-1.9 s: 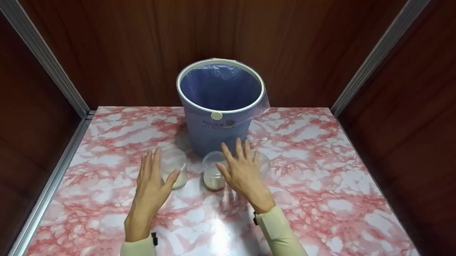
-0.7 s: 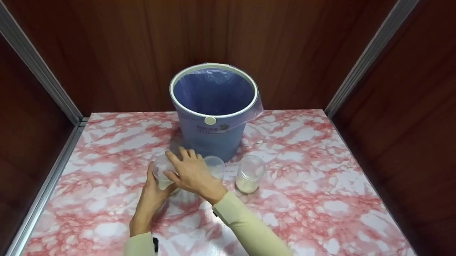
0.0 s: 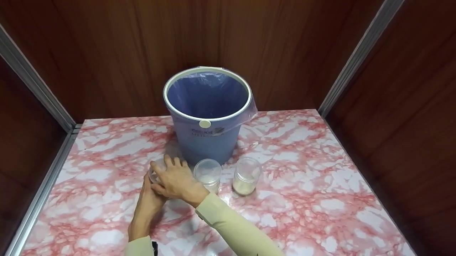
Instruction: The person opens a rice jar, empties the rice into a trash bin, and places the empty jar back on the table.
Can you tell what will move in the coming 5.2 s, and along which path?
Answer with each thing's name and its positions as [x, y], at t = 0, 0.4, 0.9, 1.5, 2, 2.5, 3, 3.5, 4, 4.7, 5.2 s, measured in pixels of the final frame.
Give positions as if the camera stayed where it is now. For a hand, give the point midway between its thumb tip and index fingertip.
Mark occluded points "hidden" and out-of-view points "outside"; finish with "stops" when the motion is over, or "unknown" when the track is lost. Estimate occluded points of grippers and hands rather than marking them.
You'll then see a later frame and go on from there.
clear plastic rice jar: [159, 179] [160, 179] [159, 180] [163, 182] [176, 190] [187, 191] [190, 193] [198, 192] [199, 190] [198, 183] [177, 165]
clear round jar lid: [160, 170] [161, 171] [161, 171] [164, 173] [179, 182] [193, 181] [195, 180] [205, 182] [205, 181] [204, 176] [223, 180]
left hand: [163, 176] [166, 178] [166, 176] [176, 179] [187, 185] [195, 186] [198, 187] [205, 188] [205, 186] [204, 179] [182, 163]
right hand: [156, 171] [156, 172] [155, 169] [156, 172] [169, 186] [180, 180] [187, 179] [194, 179] [196, 177] [200, 176] [217, 174]

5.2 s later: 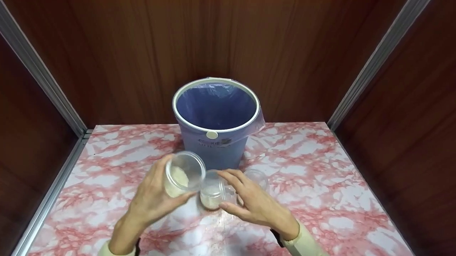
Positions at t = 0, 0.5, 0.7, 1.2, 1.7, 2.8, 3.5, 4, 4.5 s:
clear plastic rice jar: [182, 176] [166, 140] [164, 127] [170, 110] [176, 105] [184, 106] [187, 107] [187, 104] [188, 103]
clear round jar lid: [228, 193] [225, 220] [225, 232] [227, 236] hidden hidden hidden hidden hidden
left hand: [188, 173] [170, 140] [169, 128] [176, 112] [184, 103] [190, 102] [192, 107] [192, 108] [196, 107]
right hand: [223, 187] [220, 215] [220, 228] [222, 234] stops

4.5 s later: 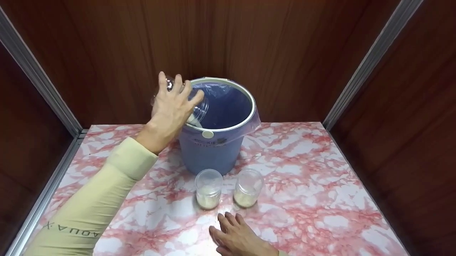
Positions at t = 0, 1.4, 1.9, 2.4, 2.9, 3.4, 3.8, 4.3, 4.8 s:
clear plastic rice jar: [184, 102] [189, 93] [195, 99] [189, 95] [189, 98] [175, 96] [154, 106] [153, 146] [159, 176]
left hand: [192, 106] [207, 105] [212, 107] [205, 101] [194, 95] [181, 94] [160, 107] [156, 140] [164, 171]
right hand: [218, 236] [217, 236] [218, 236] [218, 236] [217, 236] [217, 236] [222, 218] [225, 208] [219, 191]

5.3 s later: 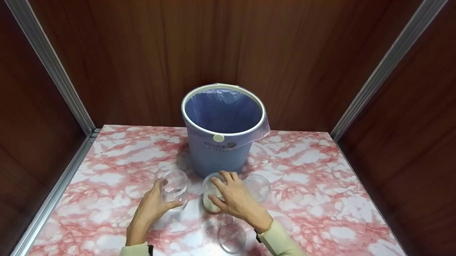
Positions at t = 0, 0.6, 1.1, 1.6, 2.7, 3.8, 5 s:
clear plastic rice jar: [214, 194] [214, 195] [214, 195] [211, 195] [213, 195] [218, 202] [215, 208]
clear round jar lid: [216, 184] [216, 185] [216, 185] [218, 182] [224, 185] [230, 194] [228, 203]
left hand: [178, 188] [180, 190] [178, 185] [194, 186] [218, 191] [223, 197] [220, 205]
right hand: [213, 185] [208, 184] [210, 184] [211, 179] [217, 181] [222, 189] [220, 203]

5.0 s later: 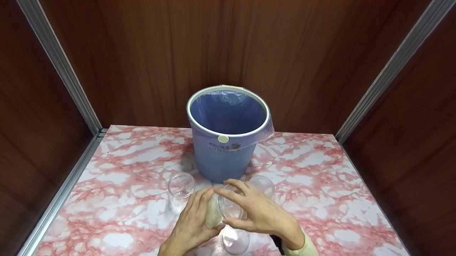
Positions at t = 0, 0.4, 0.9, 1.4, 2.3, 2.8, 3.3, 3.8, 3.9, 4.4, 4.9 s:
clear plastic rice jar: [219, 208] [216, 206] [218, 209] [219, 209] [217, 207] [209, 188] [194, 157] [197, 136] [198, 133] [201, 121] [206, 118]
clear round jar lid: [232, 203] [229, 199] [230, 202] [232, 202] [230, 199] [245, 200] [248, 216] [261, 230] [263, 230] [268, 233] [270, 236]
left hand: [224, 206] [221, 203] [223, 206] [223, 206] [222, 203] [211, 186] [197, 157] [199, 136] [200, 134] [205, 120] [210, 116]
right hand: [224, 203] [226, 193] [225, 203] [226, 196] [231, 195] [241, 194] [246, 212] [254, 225] [257, 225] [262, 230] [262, 231]

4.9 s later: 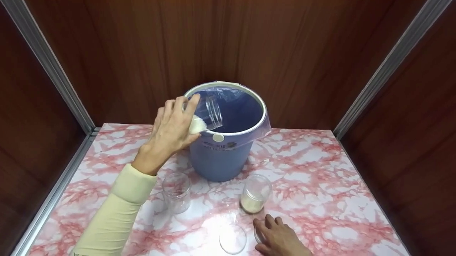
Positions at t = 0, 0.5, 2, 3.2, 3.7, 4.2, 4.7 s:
clear plastic rice jar: [199, 117] [198, 111] [205, 111] [207, 110] [207, 111] [212, 110] [216, 110]
left hand: [204, 114] [203, 109] [206, 108] [208, 108] [207, 111] [215, 109] [228, 113]

